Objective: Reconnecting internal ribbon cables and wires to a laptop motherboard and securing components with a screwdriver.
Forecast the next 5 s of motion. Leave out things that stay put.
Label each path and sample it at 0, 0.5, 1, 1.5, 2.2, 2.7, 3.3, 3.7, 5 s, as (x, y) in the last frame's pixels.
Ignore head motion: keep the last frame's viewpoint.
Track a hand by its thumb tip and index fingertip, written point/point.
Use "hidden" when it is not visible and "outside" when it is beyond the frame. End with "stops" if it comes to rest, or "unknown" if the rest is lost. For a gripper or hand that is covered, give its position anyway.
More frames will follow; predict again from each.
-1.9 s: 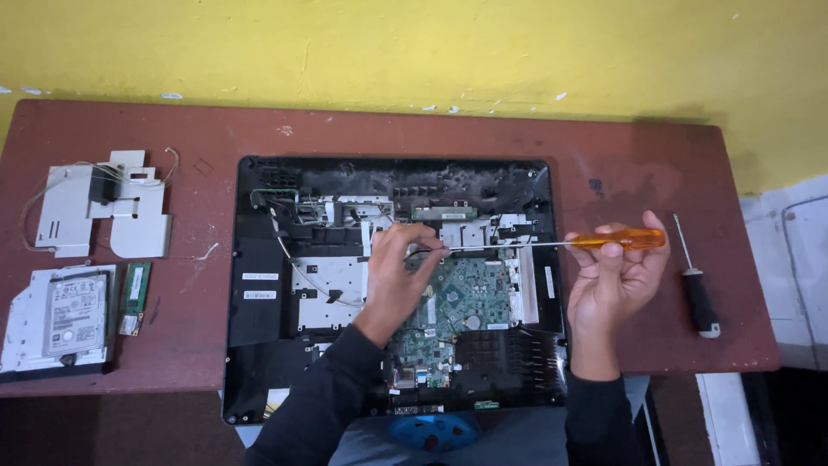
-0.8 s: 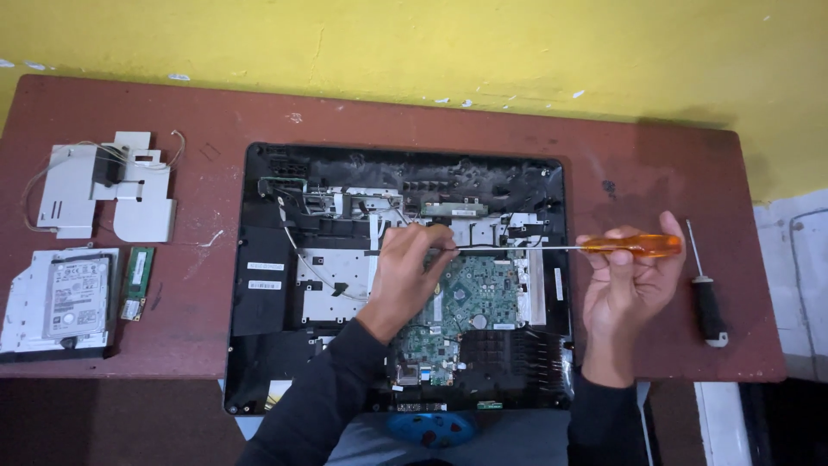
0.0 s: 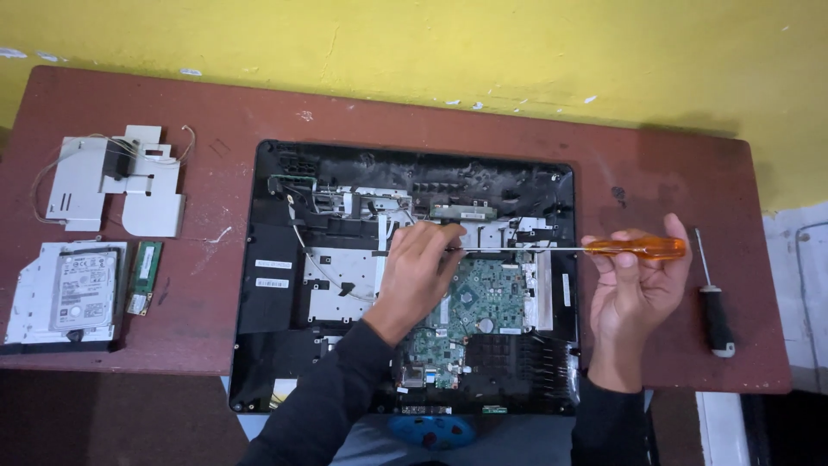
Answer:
orange-handled screwdriver: (613, 247) (623, 204) (553, 121) (528, 137) (511, 143) (503, 146) (491, 150) (464, 152) (464, 154)
tiny screw: (462, 250) (461, 219) (420, 188) (423, 197) (428, 198) (431, 196) (426, 197) (418, 191) hidden
left hand: (458, 250)/(460, 235) (466, 243)/(420, 208) (480, 269)/(444, 209) (476, 261)/(444, 213) stops
right hand: (619, 250)/(670, 220) (637, 201)/(700, 165) (563, 115)/(620, 47) (534, 131)/(575, 69) (510, 146)/(547, 81) (499, 151)/(536, 85) (486, 159)/(519, 92) (454, 165)/(484, 95) (445, 173)/(490, 96)

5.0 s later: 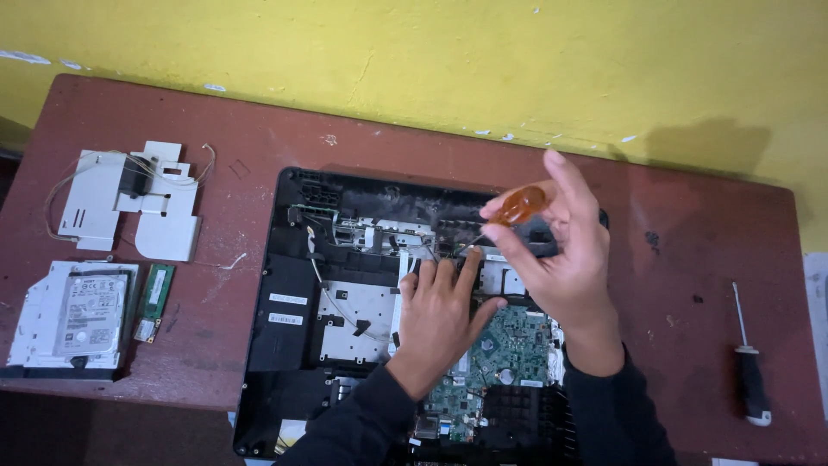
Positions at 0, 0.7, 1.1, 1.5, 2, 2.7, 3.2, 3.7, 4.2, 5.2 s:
orange-handled screwdriver: (512, 211) (521, 218) (516, 223) (507, 225) (507, 223) (511, 221) (505, 221) stops
right hand: (487, 225)/(550, 156) (492, 229)/(542, 153) (479, 228)/(535, 178) (480, 236)/(504, 190) (483, 233)/(523, 185) (497, 234)/(520, 175) (479, 230)/(499, 189) (477, 234)/(489, 200) (480, 233)/(494, 201) (481, 236)/(497, 187)

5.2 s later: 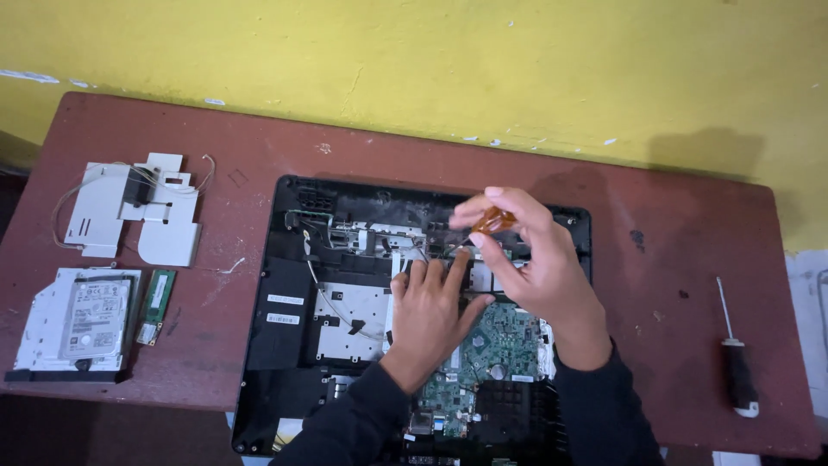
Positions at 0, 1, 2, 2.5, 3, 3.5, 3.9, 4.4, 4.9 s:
orange-handled screwdriver: (489, 223) (470, 235) (480, 217) (662, 266) (683, 341) (670, 335) (758, 400) (799, 455) (797, 448)
left hand: (491, 299)/(463, 254) (488, 298)/(461, 263) (492, 295)/(463, 254) (489, 317)/(462, 256) (503, 303)/(474, 253) (504, 301)/(481, 262) (560, 330)/(559, 310) (672, 314)/(676, 316) (666, 301)/(677, 302)
right hand: (470, 235)/(482, 187) (449, 248)/(457, 203) (456, 229)/(485, 186) (654, 268)/(728, 257) (701, 352)/(716, 337) (686, 341)/(704, 331) (782, 419)/(788, 423) outside outside

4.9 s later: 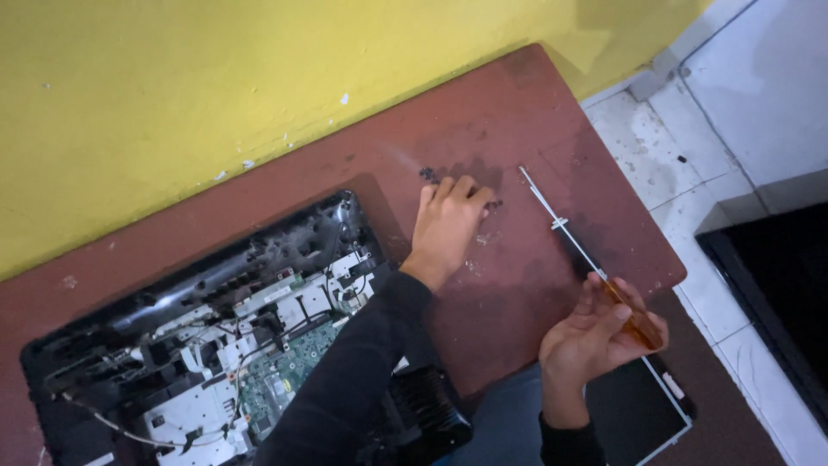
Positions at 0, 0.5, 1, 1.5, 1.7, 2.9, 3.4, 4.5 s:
orange-handled screwdriver: (613, 293) (611, 286) (600, 280) (601, 277) (600, 277) (597, 270) (530, 382) outside
left hand: (478, 208)/(487, 203) (475, 215)/(486, 210) (482, 204)/(491, 200) (476, 206)/(485, 205) (477, 206)/(485, 203) (431, 265)/(431, 265) outside outside
right hand: (624, 309)/(651, 311) (617, 299)/(646, 313) (610, 293)/(636, 298) (612, 290)/(638, 292) (609, 288)/(637, 292) (610, 276)/(637, 288) (556, 399)/(578, 376) outside/(539, 431)

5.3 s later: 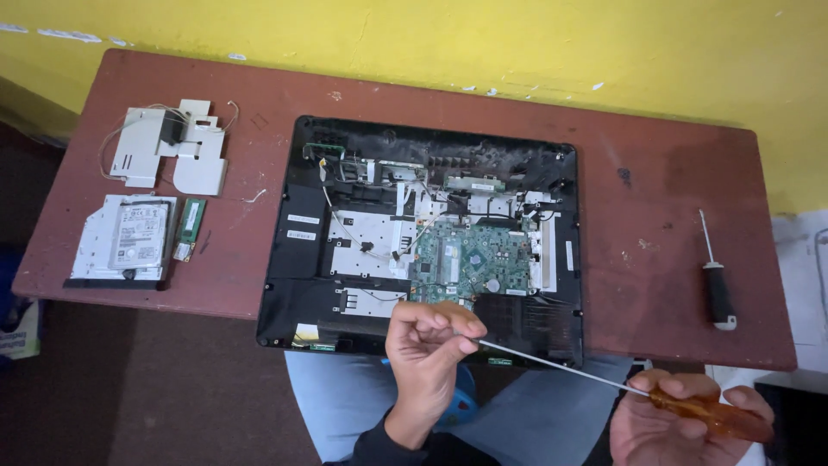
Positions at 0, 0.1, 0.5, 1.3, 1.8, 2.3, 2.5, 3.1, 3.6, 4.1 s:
orange-handled screwdriver: (670, 401) (672, 402) (666, 401) (674, 394) (734, 215) (637, 120) (606, 115) (577, 112) (568, 111) (562, 112)
tiny screw: (463, 337) (458, 335) (466, 346) (474, 348) (529, 205) (514, 163) (510, 157) (510, 149) (501, 154) (500, 153)
left hand: (473, 336)/(440, 327) (473, 337)/(443, 329) (470, 347)/(437, 330) (475, 364)/(431, 315) (516, 234)/(488, 193) (519, 235)/(487, 178) stops
right hand: (693, 411)/(732, 394) (694, 416)/(732, 395) (691, 415)/(725, 391) (700, 408)/(730, 379) (769, 213)/(792, 198) (629, 122)/(702, 50) (601, 125)/(660, 51) (564, 128)/(605, 55) (554, 127)/(591, 55) (551, 125)/(584, 55)

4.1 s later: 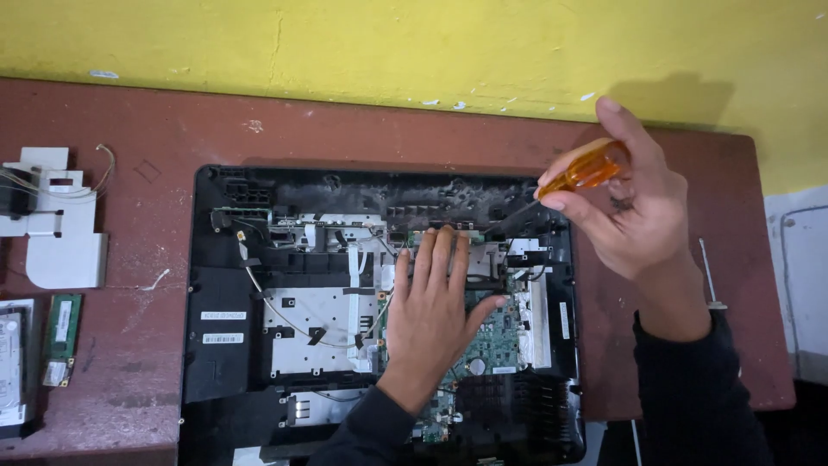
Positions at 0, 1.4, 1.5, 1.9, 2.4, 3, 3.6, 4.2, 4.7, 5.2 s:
orange-handled screwdriver: (565, 181) (558, 196) (558, 195) (564, 188) (566, 199) (564, 194) (570, 193) (571, 184) (560, 181) (576, 176)
right hand: (549, 192)/(600, 110) (533, 215)/(575, 137) (533, 213)/(575, 138) (537, 203)/(581, 144) (540, 212)/(585, 152) (533, 208)/(590, 137) (556, 213)/(607, 148) (555, 199)/(600, 129) (545, 196)/(597, 116) (546, 183)/(589, 125)

